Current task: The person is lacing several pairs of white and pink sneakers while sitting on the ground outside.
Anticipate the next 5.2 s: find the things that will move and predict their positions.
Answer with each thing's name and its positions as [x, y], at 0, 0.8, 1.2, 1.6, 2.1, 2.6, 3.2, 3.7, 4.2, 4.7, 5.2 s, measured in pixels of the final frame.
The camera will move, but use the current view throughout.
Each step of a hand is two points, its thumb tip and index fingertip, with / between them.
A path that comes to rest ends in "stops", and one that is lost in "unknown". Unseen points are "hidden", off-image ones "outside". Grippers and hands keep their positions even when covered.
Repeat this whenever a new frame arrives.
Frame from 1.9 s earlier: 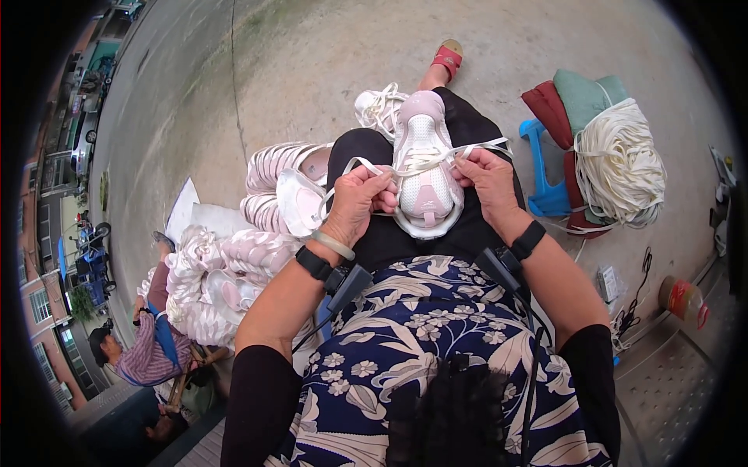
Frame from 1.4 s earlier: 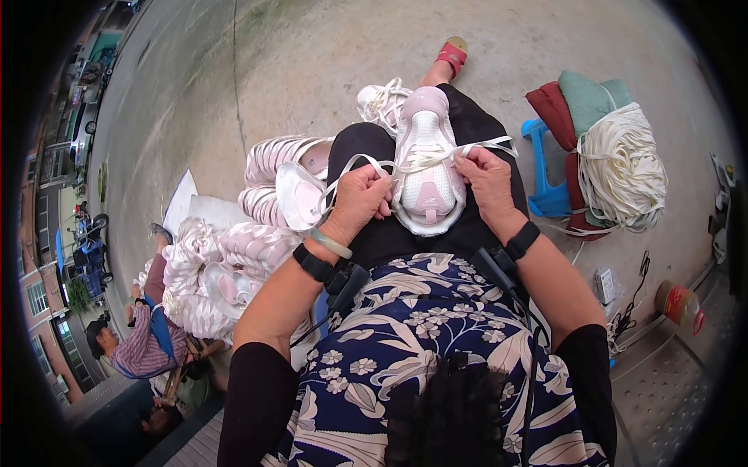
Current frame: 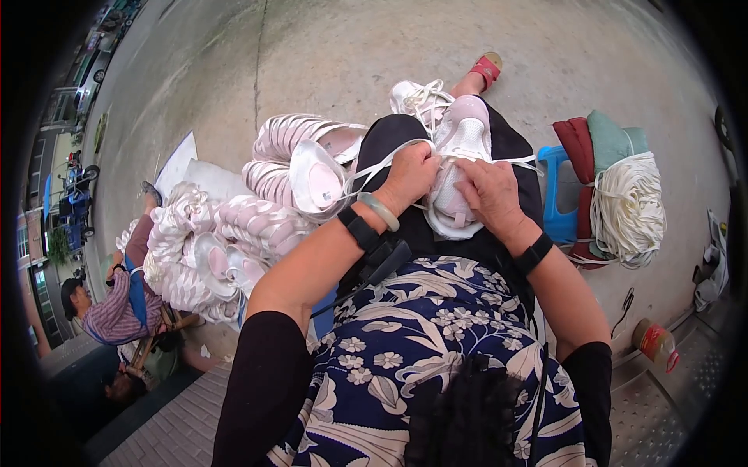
white flat shoelace: [453, 158] [452, 159] [451, 155] [457, 150] [463, 161] [467, 157] [468, 158] [482, 156] [485, 166] [479, 166] [457, 164]
left hand: [438, 156]/[432, 166] [440, 185]/[441, 162] [440, 170]/[446, 160] [442, 166]/[450, 152] [441, 172]/[441, 157] [430, 149]/[431, 150] [445, 152]/[444, 153] [471, 163]/[468, 158] [476, 183]/[475, 175] [447, 166]/[451, 157] [276, 164]/[274, 159]
right hand: [462, 186]/[459, 165] [451, 174]/[455, 170] [449, 166]/[453, 162] [460, 166]/[463, 161] [569, 273]/[572, 273] [519, 198]/[522, 183] [562, 221]/[563, 217] [477, 183]/[488, 159] [492, 196]/[489, 181] [490, 195]/[501, 167] [487, 189]/[498, 165]

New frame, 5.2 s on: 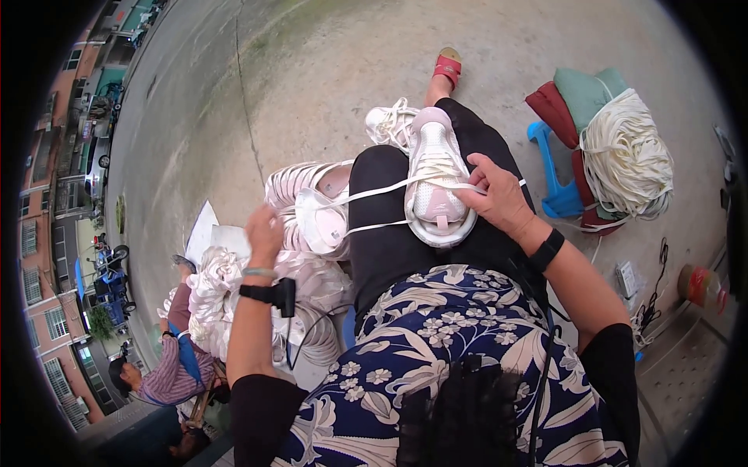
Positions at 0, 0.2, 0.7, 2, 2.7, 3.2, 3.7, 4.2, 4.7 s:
white flat shoelace: [434, 174] [436, 171] [440, 170] [436, 172] [437, 175] [437, 175] [427, 175] [436, 167] [459, 174]
left hand: [279, 218]/[276, 213] [382, 193]/[383, 173] [422, 197]/[430, 172] [413, 182]/[409, 179] [376, 197]/[377, 199] [374, 197]/[376, 198] [392, 185]/[385, 185] [392, 174]/[394, 168] [432, 176]/[433, 172]
right hand: [464, 190]/[470, 163] [464, 178]/[470, 168] [458, 176]/[462, 164] [454, 161]/[463, 167] [482, 177]/[489, 181] [483, 179]/[488, 184] [434, 161]/[435, 158] [503, 130]/[489, 133] [673, 151]/[661, 127]

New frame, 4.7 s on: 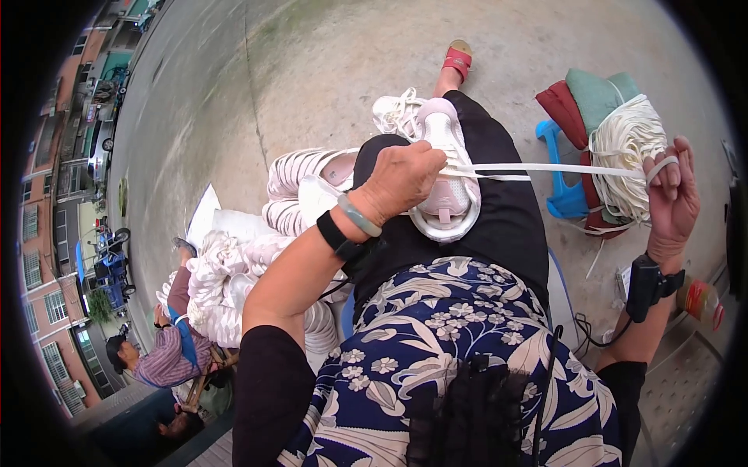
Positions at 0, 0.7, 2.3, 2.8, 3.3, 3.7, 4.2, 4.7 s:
white and pink sneaker upper: [443, 173] [442, 173] [427, 185] [435, 175] [442, 170] stops
white flat shoelace: [465, 168] [468, 171] [426, 175] [433, 159] [454, 161] [447, 158] stops
left hand: [437, 168]/[438, 165] [447, 177]/[443, 171] [139, 164]/[140, 153] [289, 161]/[294, 155] [437, 184]/[435, 181] [434, 181]/[430, 173] stops
right hand: [683, 159]/[671, 134] [666, 182]/[657, 161] [706, 204]/[702, 186] [643, 178]/[640, 165] [498, 165]/[492, 162] [465, 185]/[467, 170] stops

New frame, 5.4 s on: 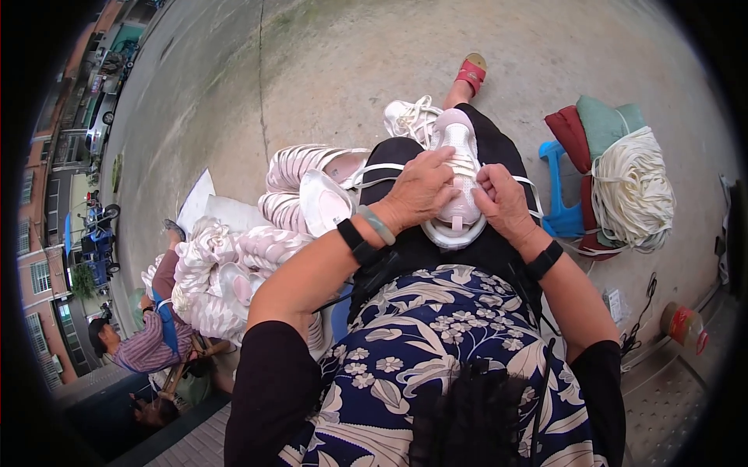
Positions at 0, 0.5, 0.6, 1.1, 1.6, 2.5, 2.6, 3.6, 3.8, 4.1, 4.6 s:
white flat shoelace: [462, 167] [462, 165] [462, 165] [458, 164] [469, 173] [460, 176] [460, 177] [457, 176] [470, 179] [483, 180] [467, 172]
left hand: [451, 190]/[447, 183] [450, 182]/[451, 176] [446, 184]/[448, 177] [448, 184]/[451, 177] [445, 184]/[445, 175] [438, 158]/[429, 152] [440, 159]/[432, 154] [434, 190]/[428, 175] [455, 189]/[453, 179] [465, 184]/[464, 181] [461, 165]/[465, 159]
right hand: [476, 193]/[480, 179] [474, 191]/[476, 179] [470, 190]/[473, 181] [468, 184]/[467, 184] [526, 203]/[528, 199] [533, 201]/[535, 201] [551, 210]/[555, 210] [485, 173]/[483, 170] [491, 168]/[490, 164] [498, 166]/[495, 163] [471, 175]/[466, 173]

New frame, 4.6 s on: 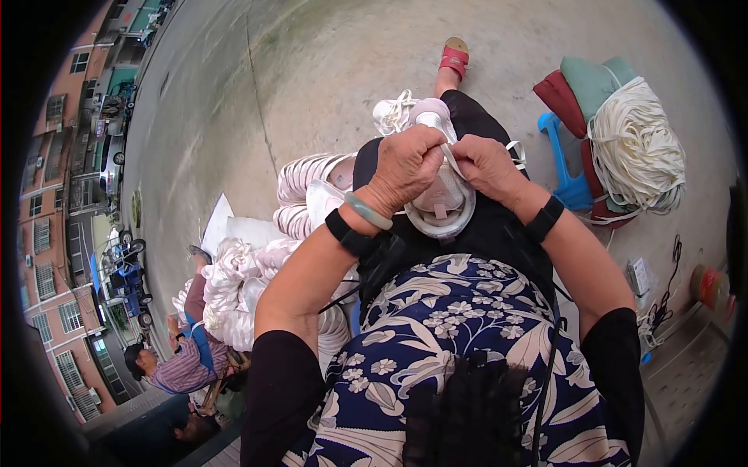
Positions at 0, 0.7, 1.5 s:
right hand: [455, 160]/[451, 158] [454, 163]/[452, 162] [441, 166]/[440, 163]

